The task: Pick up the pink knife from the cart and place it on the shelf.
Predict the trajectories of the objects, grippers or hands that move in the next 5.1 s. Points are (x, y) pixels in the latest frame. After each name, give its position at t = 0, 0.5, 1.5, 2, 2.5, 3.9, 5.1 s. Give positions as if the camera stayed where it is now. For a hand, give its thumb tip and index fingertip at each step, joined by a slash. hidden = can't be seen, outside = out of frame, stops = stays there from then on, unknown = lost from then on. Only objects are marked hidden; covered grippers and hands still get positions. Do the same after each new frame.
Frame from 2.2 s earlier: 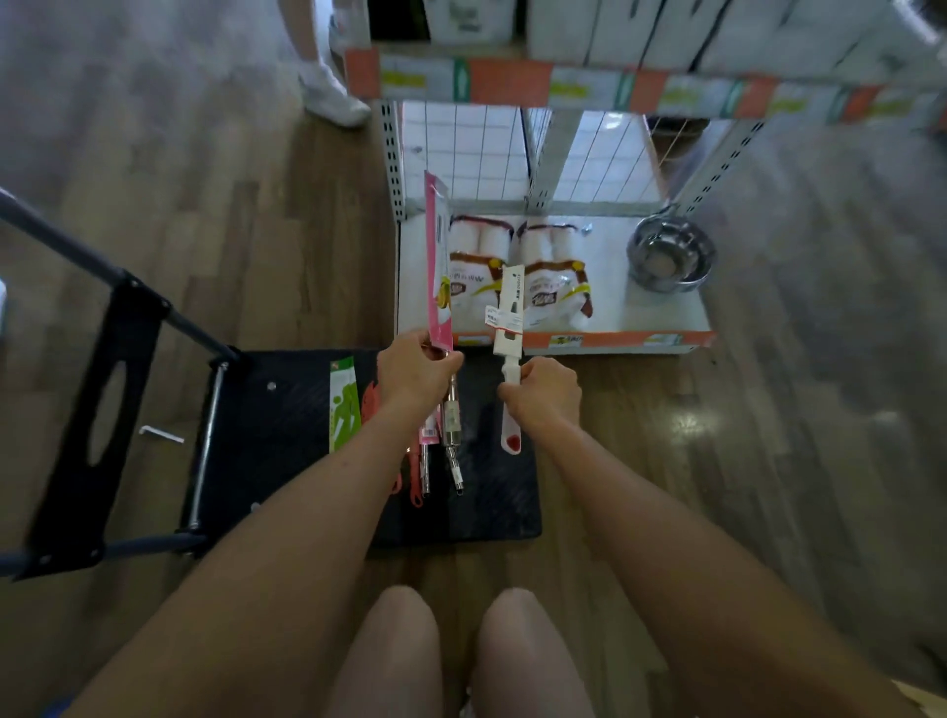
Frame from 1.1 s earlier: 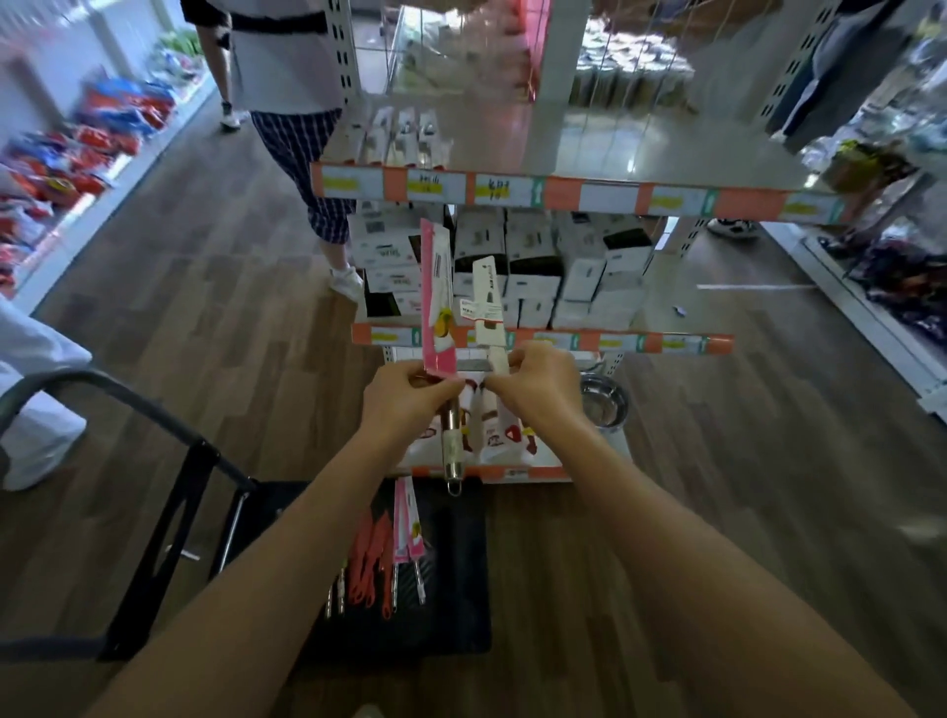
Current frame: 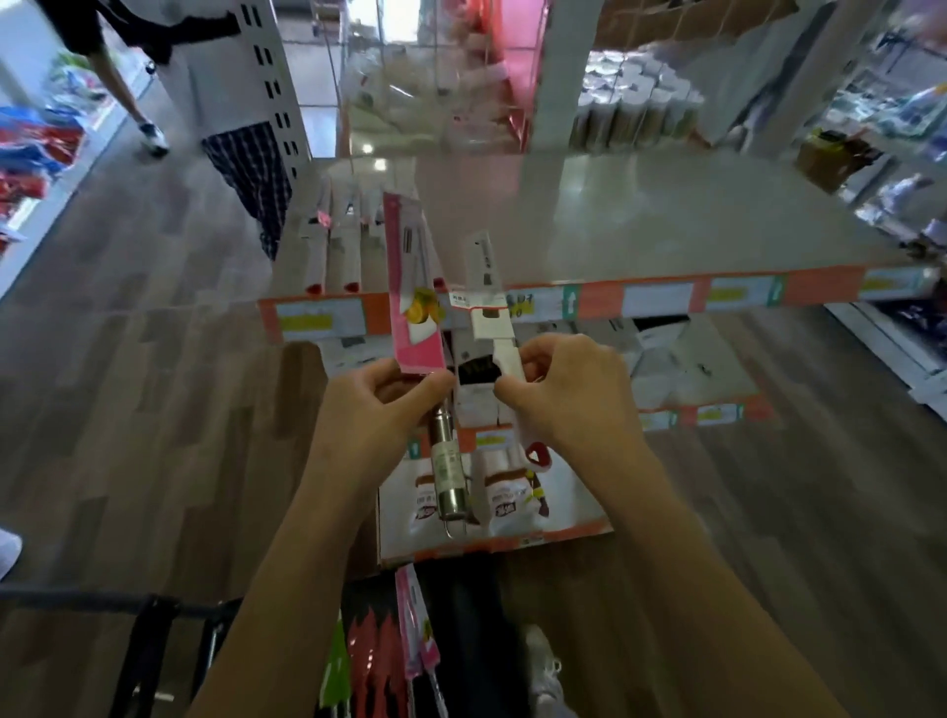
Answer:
white knife with red-tipped handle: (497, 338) (456, 227) (447, 222) (447, 228) stops
pink-packaged knife with steel handle: (423, 358) (420, 258) (409, 254) (415, 252) (488, 229) (490, 220) (495, 219)
left hand: (451, 364)/(446, 361) (452, 244)/(451, 243) (435, 241)/(432, 240) (440, 237)/(437, 232) (515, 219)/(514, 216) (489, 224)/(482, 222) (439, 273)/(418, 249)
right hand: (494, 368)/(505, 367) (460, 237)/(471, 256) (440, 233)/(453, 245) (446, 237)/(454, 246) (528, 225)/(523, 262) (490, 250)/(507, 276) (465, 265)/(473, 241)

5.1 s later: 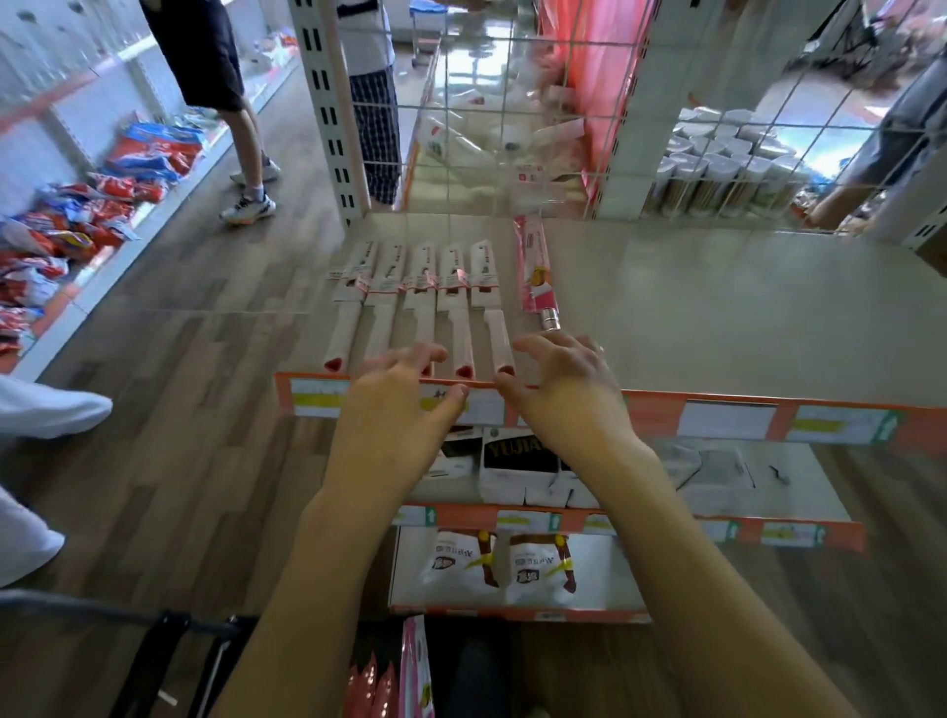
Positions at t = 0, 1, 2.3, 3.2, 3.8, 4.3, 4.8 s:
left hand: (462, 373)/(445, 338) (488, 396)/(486, 338) (383, 562)/(387, 470) outside outside outside outside
right hand: (494, 363)/(510, 330) (484, 378)/(483, 335) (426, 563)/(449, 488) outside outside outside outside

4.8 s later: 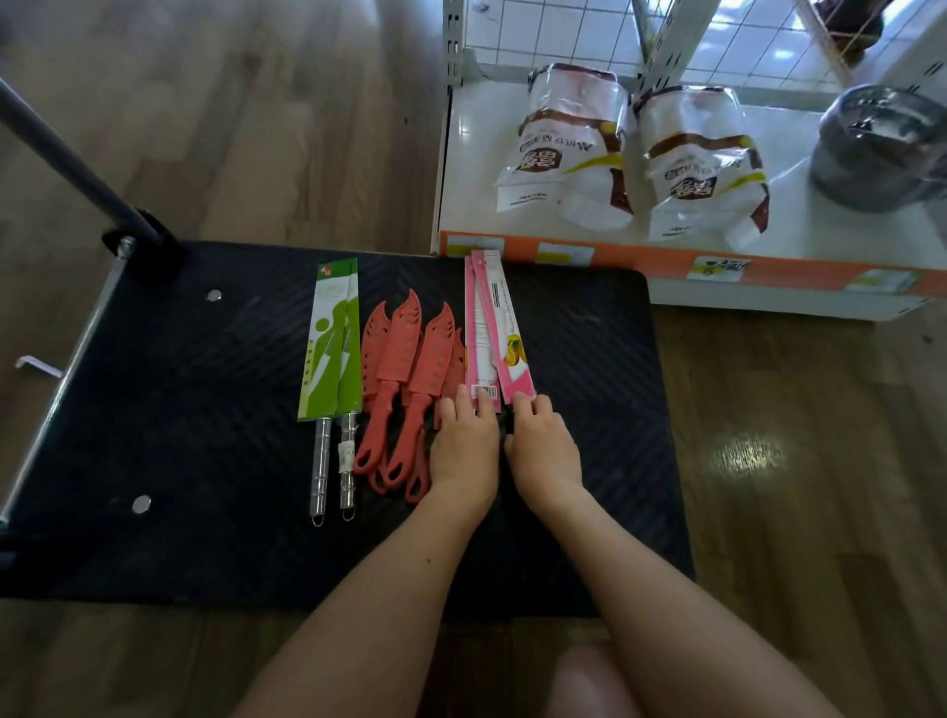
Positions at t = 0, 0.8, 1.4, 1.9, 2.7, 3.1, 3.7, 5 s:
pink-packaged knife with steel handle: (516, 388) (522, 383) (581, 273) hidden hidden hidden hidden hidden
pink-packaged knife with steel handle: (482, 388) (476, 384) (513, 270) hidden hidden hidden hidden hidden
left hand: (489, 432)/(478, 375) (481, 408)/(463, 381) (532, 288)/(511, 270) unknown
right hand: (512, 434)/(514, 396) (504, 423)/(517, 403) (571, 321)/(581, 275) unknown

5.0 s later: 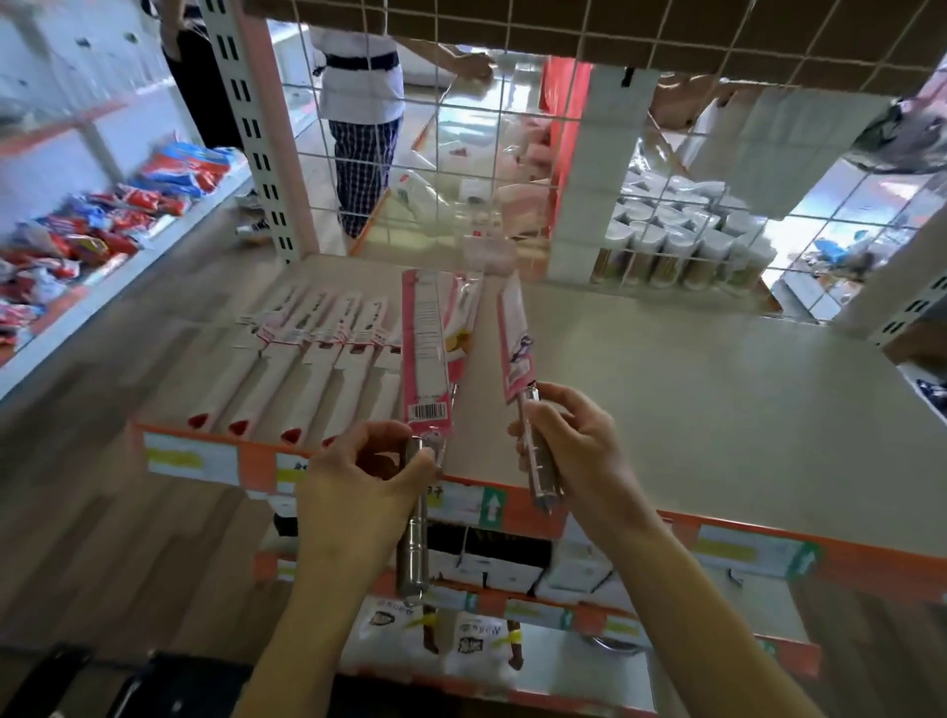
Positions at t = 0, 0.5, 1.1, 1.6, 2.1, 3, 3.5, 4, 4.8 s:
pink-packaged knife with steel handle: (522, 386) (486, 373) (486, 381) (493, 387) stops
pink-packaged knife with steel handle: (428, 419) (405, 402) (412, 420) (431, 402) (474, 366) (528, 392) (529, 385) (530, 388) (546, 385)
left hand: (435, 443)/(419, 430) (414, 419)/(396, 406) (417, 443)/(399, 430) (443, 424)/(429, 415) (471, 440)/(484, 408) (520, 448)/(503, 410) (505, 447)/(499, 415) (487, 438)/(481, 396) (362, 575)/(362, 500)
right hand: (521, 402)/(517, 385) (485, 399)/(465, 394) (465, 399)/(493, 381) (449, 338)/(458, 369) (470, 320)/(474, 355) (522, 357)/(520, 366) (518, 349)/(522, 349) (507, 356)/(520, 347) (427, 516)/(457, 457)

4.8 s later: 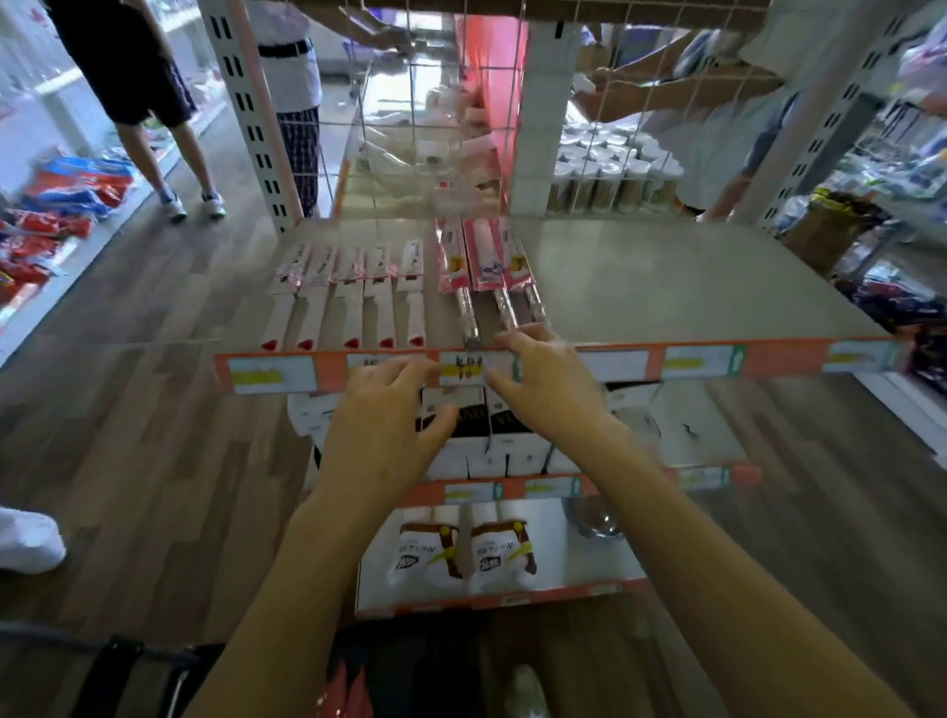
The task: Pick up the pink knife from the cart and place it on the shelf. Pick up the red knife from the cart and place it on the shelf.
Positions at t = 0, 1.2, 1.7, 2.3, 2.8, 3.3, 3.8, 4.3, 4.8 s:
left hand: (455, 397)/(438, 356) outside outside outside outside outside outside outside outside
right hand: (485, 362)/(493, 326) outside outside outside outside outside outside outside outside

